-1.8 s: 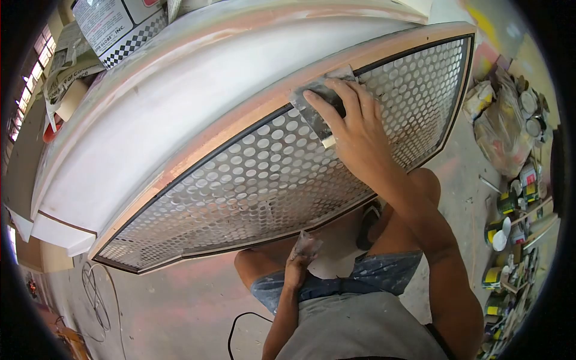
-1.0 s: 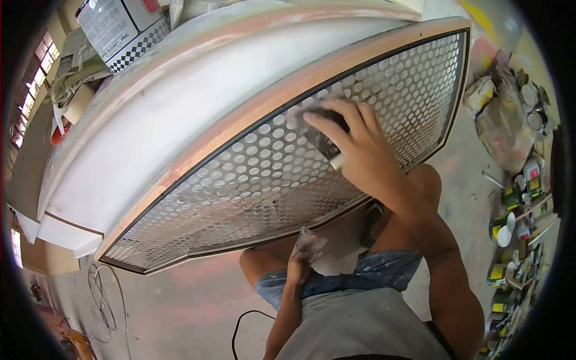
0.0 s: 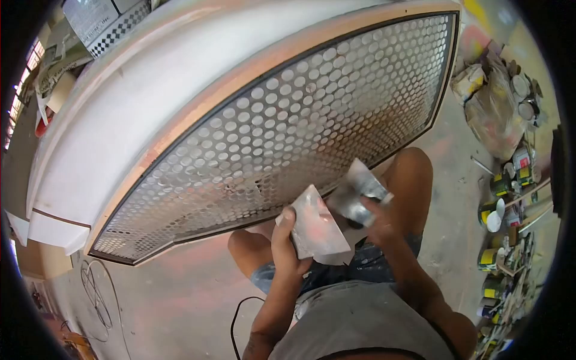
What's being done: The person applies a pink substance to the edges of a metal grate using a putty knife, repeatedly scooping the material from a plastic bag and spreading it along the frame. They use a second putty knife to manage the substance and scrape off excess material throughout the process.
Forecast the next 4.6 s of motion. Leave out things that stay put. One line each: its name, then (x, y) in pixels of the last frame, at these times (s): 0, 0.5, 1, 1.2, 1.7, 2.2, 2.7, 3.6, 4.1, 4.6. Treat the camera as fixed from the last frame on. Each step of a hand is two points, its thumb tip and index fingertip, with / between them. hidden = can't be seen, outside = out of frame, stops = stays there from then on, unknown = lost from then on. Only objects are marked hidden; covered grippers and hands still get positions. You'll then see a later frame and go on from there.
dark metal putty knife with wooden grip: (358, 193) (389, 187) (423, 151) (440, 79) (423, 27) (417, 30) (412, 26) (420, 28) (433, 112) (463, 98)
metal putty knife smeared with pink filler: (318, 227) (346, 204) (373, 172) (375, 157) (363, 149) (359, 168) (359, 170) (364, 163) (415, 117) (448, 90)
left hand: (289, 212)/(304, 202) (322, 199)/(329, 186) (359, 189)/(385, 168) (372, 184)/(383, 159) (359, 165)/(376, 144) (358, 183)/(371, 169) (357, 184)/(371, 170) (364, 167)/(367, 160) (396, 105)/(408, 105) (440, 108)/(459, 87)
right hand: (357, 216)/(354, 199) (400, 187)/(392, 180) (433, 146)/(417, 140) (444, 89)/(435, 71) (428, 43)/(419, 20) (426, 47)/(412, 23) (415, 42)/(407, 19) (429, 47)/(416, 24) (434, 128)/(428, 107) (473, 107)/(456, 87)

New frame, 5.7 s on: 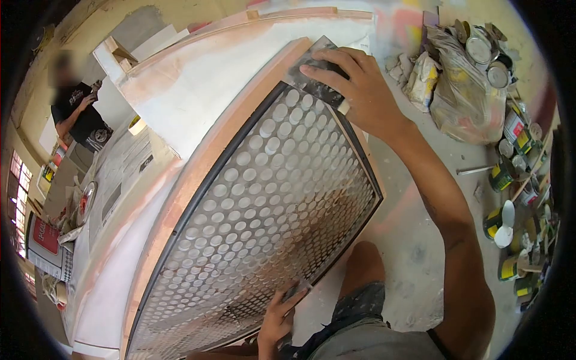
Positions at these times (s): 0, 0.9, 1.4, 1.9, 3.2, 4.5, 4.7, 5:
dark metal putty knife with wooden grip: (319, 74) (318, 72) (332, 283) (358, 245) (329, 74) (303, 74) (316, 60) (303, 65)
metal putty knife smeared with pink filler: (295, 292) (303, 285) (302, 266) (295, 248) (295, 280) (300, 279) stops
left hand: (291, 310)/(305, 291) (299, 301)/(311, 283) (283, 259)/(305, 246) (294, 268)/(283, 229) (299, 286)/(304, 268) (304, 286)/(309, 268) stops
right hand: (341, 91)/(307, 67) (341, 91)/(308, 68) (341, 296)/(319, 283) (377, 242)/(360, 218) (329, 92)/(330, 57) (317, 102)/(319, 61) (324, 92)/(326, 52) (317, 95)/(321, 59)

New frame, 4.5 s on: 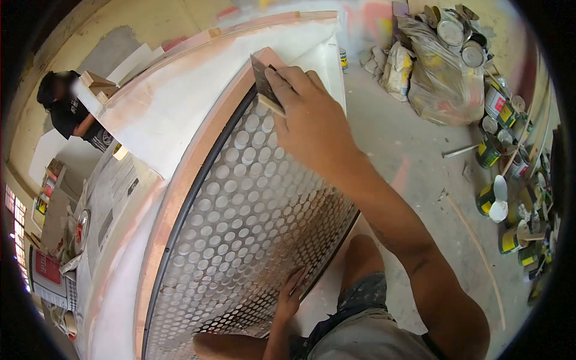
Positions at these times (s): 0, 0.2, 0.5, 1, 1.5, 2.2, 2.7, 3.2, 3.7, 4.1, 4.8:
dark metal putty knife with wooden grip: (266, 85) (277, 68) (266, 75) (304, 110) (333, 163) (262, 86) (296, 246) (295, 82) (309, 113) (314, 214) (347, 76)
metal putty knife smeared with pink filler: (297, 281) (296, 282) (297, 280) (307, 266) (305, 287) (299, 280) (282, 277) (293, 284) (283, 289) (284, 302) (306, 285)
left hand: (301, 288)/(304, 270) (301, 288)/(303, 270) (300, 287)/(304, 268) (303, 275)/(308, 257) (257, 281)/(277, 252) (263, 280)/(284, 265) (272, 270)/(267, 247) (253, 283)/(272, 263) (248, 287)/(267, 274) (245, 291)/(265, 276) (274, 280)/(290, 266)
right hand: (283, 109)/(280, 70) (289, 99)/(287, 59) (284, 102)/(283, 67) (317, 149)/(300, 107) (333, 192)/(315, 152) (275, 113)/(269, 71) (317, 268)/(285, 256) (300, 107)/(300, 66) (321, 149)/(300, 106) (326, 224)/(302, 199) (355, 90)/(344, 77)

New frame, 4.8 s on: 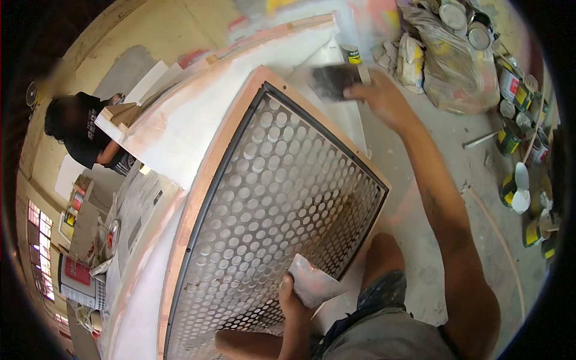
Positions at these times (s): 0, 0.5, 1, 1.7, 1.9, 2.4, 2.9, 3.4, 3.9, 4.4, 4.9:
dark metal putty knife with wooden grip: (337, 82) (373, 207) (342, 249) (289, 104) (279, 106) (278, 105) (285, 103) (281, 109) (339, 264) (363, 243) (374, 163)
metal putty knife smeared with pink filler: (314, 282) (308, 253) (307, 255) (304, 287) (306, 286) (309, 285) (313, 285) (315, 286) (314, 249) (332, 253) (343, 260)
left hand: (283, 277)/(301, 265) (275, 267)/(287, 243) (305, 273)/(317, 253) (308, 293)/(313, 274) (309, 293)/(313, 274) (313, 291)/(317, 274) (315, 291)/(319, 274) (315, 289)/(318, 277) (301, 248)/(320, 235) (334, 261)/(337, 237) (339, 275)/(352, 256)
right hand: (344, 95)/(335, 82) (374, 225)/(370, 205) (350, 246)/(336, 230) (296, 119)/(290, 89) (291, 126)/(286, 94) (287, 126)/(286, 92) (291, 124)/(291, 89) (292, 128)/(288, 96) (352, 264)/(321, 254) (374, 236)/(367, 226) (374, 173)/(374, 157)

